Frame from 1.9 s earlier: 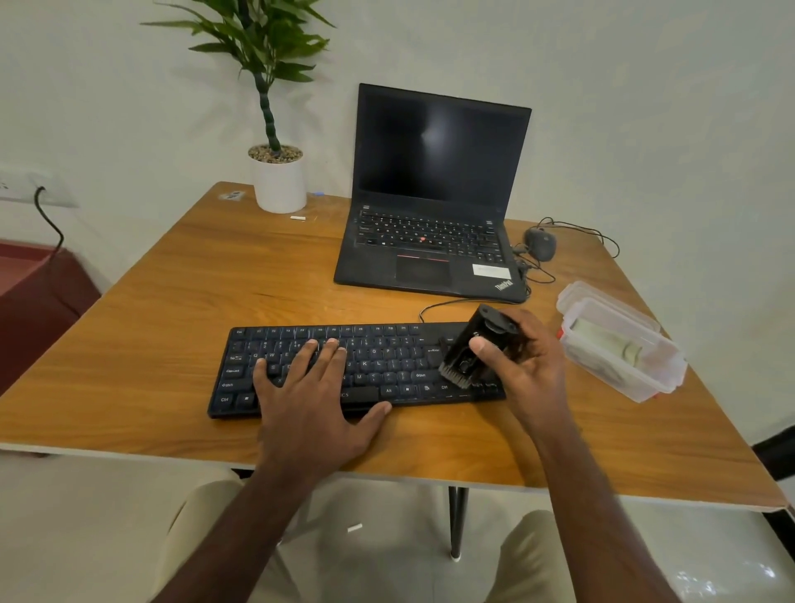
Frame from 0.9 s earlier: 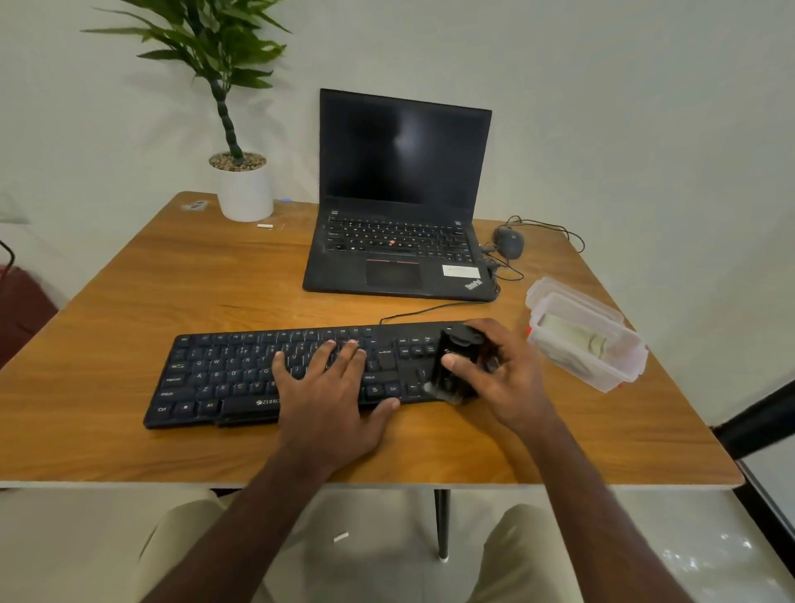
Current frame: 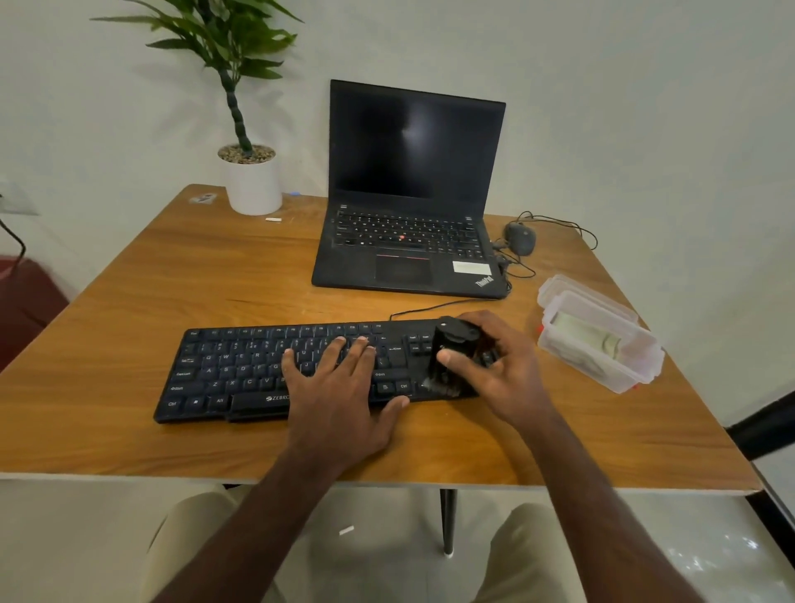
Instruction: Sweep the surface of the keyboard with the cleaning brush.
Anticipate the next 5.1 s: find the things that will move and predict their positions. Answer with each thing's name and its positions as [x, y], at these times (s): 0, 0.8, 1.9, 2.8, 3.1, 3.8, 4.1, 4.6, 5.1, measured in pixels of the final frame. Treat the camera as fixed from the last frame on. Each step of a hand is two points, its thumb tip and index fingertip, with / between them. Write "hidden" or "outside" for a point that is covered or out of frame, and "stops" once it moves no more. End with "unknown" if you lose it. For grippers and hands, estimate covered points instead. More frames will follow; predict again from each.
black cleaning brush: [451, 354] [457, 354] [533, 350] [538, 331] [534, 340] [531, 338] [531, 327] [536, 344] [522, 371]
right hand: [441, 351]/[446, 326] [445, 351]/[457, 327] [527, 345]/[539, 330] [528, 324]/[546, 315] [524, 330]/[543, 322] [523, 326]/[543, 319] [523, 316]/[544, 308] [527, 338]/[548, 329] [516, 381]/[529, 357]

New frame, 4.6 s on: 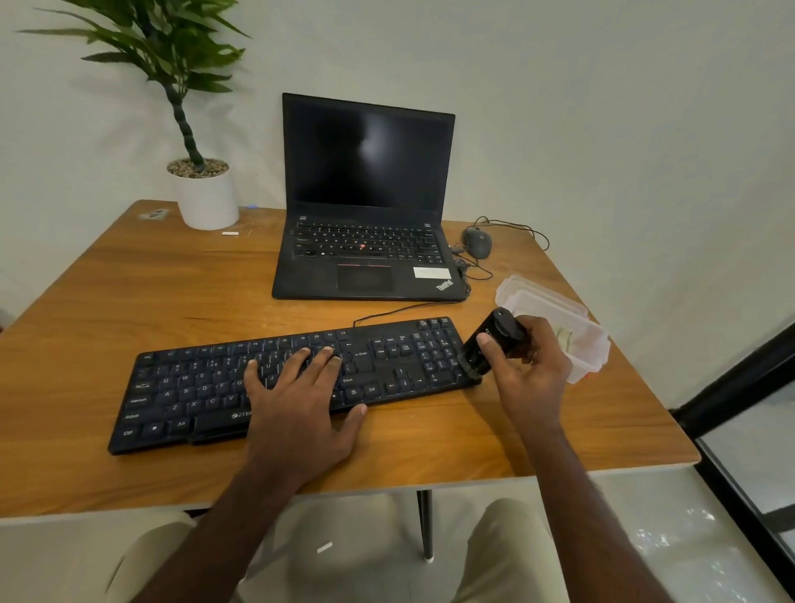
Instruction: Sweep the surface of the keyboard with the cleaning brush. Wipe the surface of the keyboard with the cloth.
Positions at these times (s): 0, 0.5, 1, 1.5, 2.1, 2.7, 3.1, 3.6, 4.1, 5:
black cleaning brush: [492, 342] [478, 367] [423, 363] [337, 383] [267, 409] [157, 390] [318, 355] [522, 363] [533, 385] [530, 380]
pale cleaning cloth: [563, 337] [563, 337] [563, 337] [563, 337] [563, 337] [563, 337] [563, 337] [563, 337] [563, 337] [529, 325]
left hand: [363, 406]/[332, 366] [362, 405]/[331, 367] [326, 410]/[287, 340] [170, 453]/[154, 350] [156, 477]/[148, 351] [158, 478]/[154, 359] [220, 360]/[215, 323] [439, 351]/[428, 333] [508, 363]/[497, 341] [516, 327]/[505, 318]
right hand: [484, 337]/[502, 327] [475, 379]/[486, 355] [417, 377]/[426, 342] [313, 404]/[320, 362] [236, 429]/[240, 389] [128, 411]/[141, 371] [313, 345]/[325, 298] [535, 362]/[551, 359] [533, 399]/[558, 371] [556, 331]/[565, 316]

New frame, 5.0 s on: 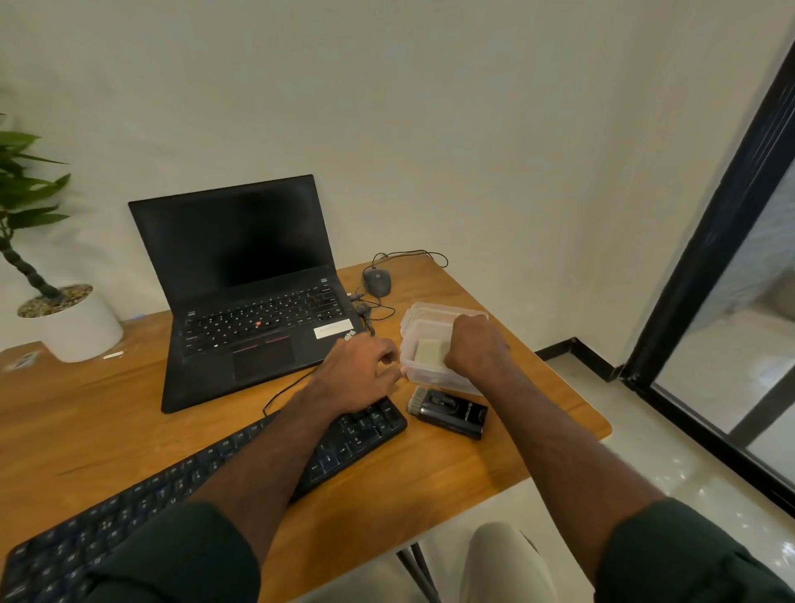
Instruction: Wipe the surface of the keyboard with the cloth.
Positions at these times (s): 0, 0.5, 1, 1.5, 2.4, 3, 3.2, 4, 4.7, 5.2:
pale cleaning cloth: [432, 352] [435, 339] [283, 389] [195, 464] [11, 503] outside [35, 521] [121, 477] [177, 470] [126, 498]
left hand: [407, 365]/[399, 357] [381, 364]/[374, 356] [221, 422]/[229, 413] [52, 597]/[53, 514] outside outside/[16, 536] outside/[9, 529] outside/[17, 524] stops
right hand: [455, 351]/[461, 333] [434, 342]/[440, 328] [289, 374]/[288, 367] [170, 517]/[197, 457] [34, 508]/[13, 491] [40, 545]/outside [56, 509]/[24, 517] [158, 467]/[122, 467] [215, 456]/[182, 458] [157, 487]/[127, 482]

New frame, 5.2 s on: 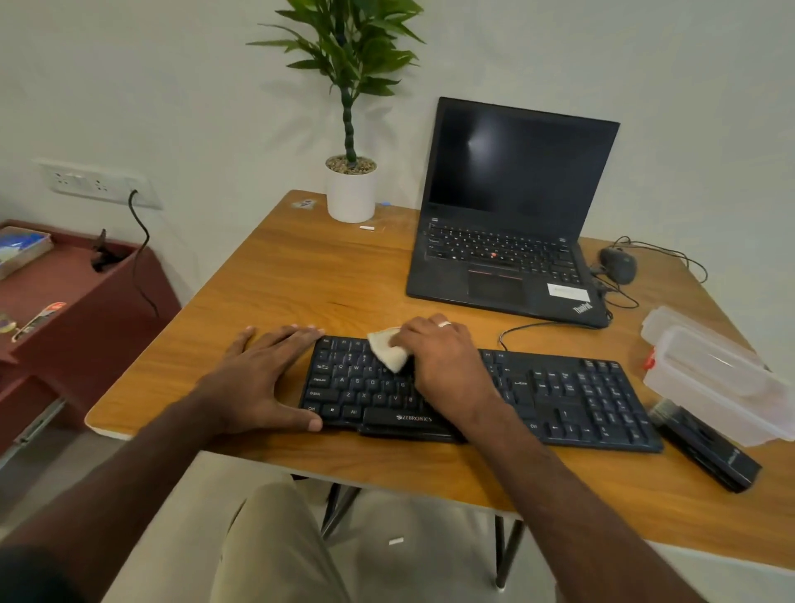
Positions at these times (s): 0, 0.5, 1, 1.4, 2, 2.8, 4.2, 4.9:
pale cleaning cloth: [389, 348] [405, 337] [501, 355] [516, 359] [544, 348] [536, 356] [612, 361] [617, 357]
black external keyboard: [477, 392] [478, 394] [474, 392] [473, 395] [478, 394] [455, 393] stops
left hand: [320, 423]/[323, 324] [321, 424]/[321, 324] [321, 422]/[322, 324] [320, 421]/[323, 325] [468, 434]/[445, 322] [493, 452]/[483, 341] [530, 458]/[504, 345] [527, 453]/[505, 344]
right hand: [413, 353]/[391, 336] [431, 342]/[411, 324] [526, 366]/[502, 351] [545, 372]/[521, 353] [571, 361]/[549, 336] [567, 365]/[539, 344] [622, 365]/[617, 341] [633, 374]/[632, 348]

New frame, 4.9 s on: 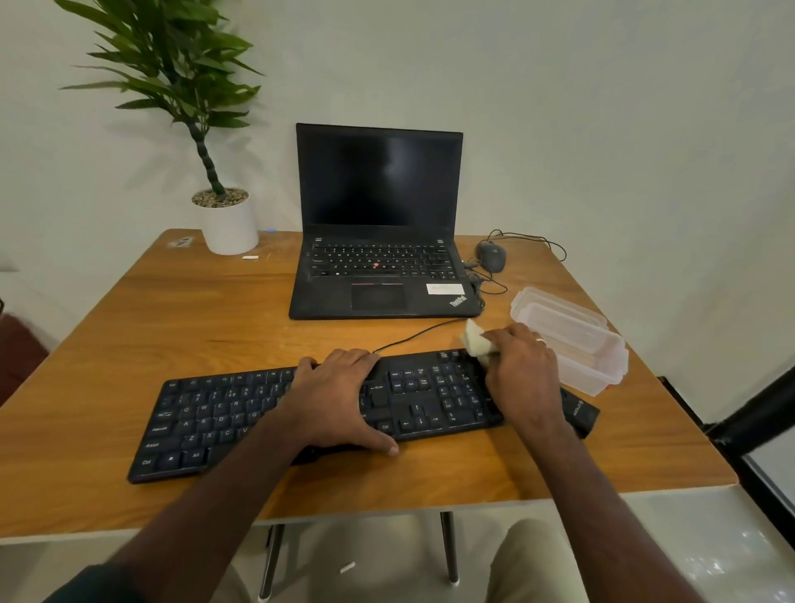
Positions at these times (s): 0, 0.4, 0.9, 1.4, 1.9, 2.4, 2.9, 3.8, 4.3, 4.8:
pale cleaning cloth: [478, 341] [449, 361] [270, 383] [207, 412] [278, 386] [238, 394] [253, 406] [206, 407] [215, 418] [187, 422]
black external keyboard: [325, 405] [355, 396] [354, 399] [350, 398] [356, 397] stops
left hand: [401, 448]/[380, 349] [267, 467]/[243, 357] [209, 499]/[199, 376] [203, 490]/[202, 387] [215, 487]/[203, 387] stops
right hand: [491, 353]/[489, 331] [466, 384]/[459, 358] [297, 396]/[279, 372] [232, 418]/[207, 408] [302, 384]/[280, 372] [223, 410]/[242, 390] [244, 417]/[262, 392] [233, 403]/[218, 398] [250, 415]/[215, 393] [214, 433]/[192, 395]

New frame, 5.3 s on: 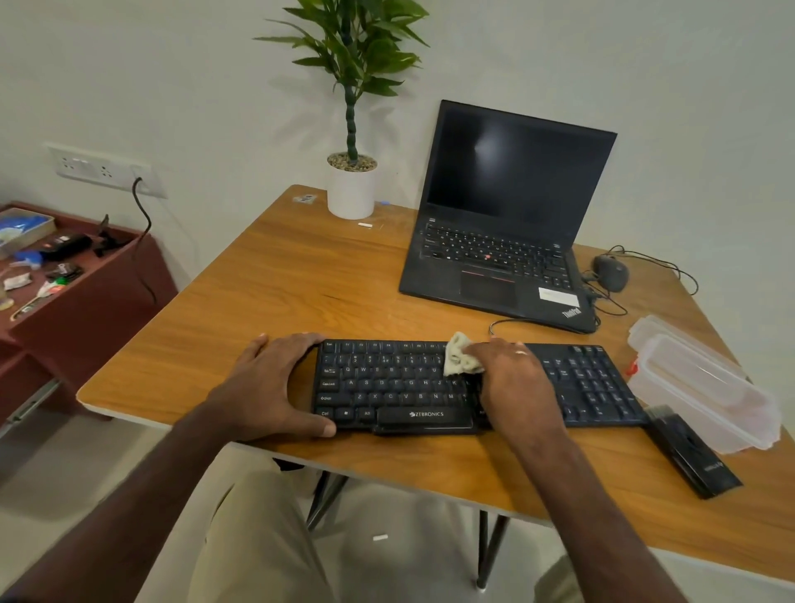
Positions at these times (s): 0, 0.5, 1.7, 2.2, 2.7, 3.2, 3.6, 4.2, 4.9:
pale cleaning cloth: [461, 356] [407, 366] [492, 379] [502, 378] [558, 371] [555, 374] [545, 354] [463, 364] [317, 409]
black external keyboard: [475, 385] [478, 386] [440, 388] [441, 389] [440, 391] [439, 390] [461, 393] [476, 396] [474, 392]
left hand: [334, 429]/[326, 332] [334, 429]/[326, 333] [496, 441]/[471, 339] [493, 444]/[473, 340] [497, 445]/[472, 338] [495, 447]/[472, 339] [526, 450]/[494, 346] [313, 456]/[312, 337] [309, 446]/[319, 336]
right hand: [484, 371]/[466, 343] [442, 386]/[409, 343] [496, 420]/[486, 379] [529, 394]/[503, 358] [580, 389]/[569, 353] [582, 391]/[570, 355] [570, 376]/[560, 343] [488, 395]/[481, 350] [339, 434]/[308, 412]

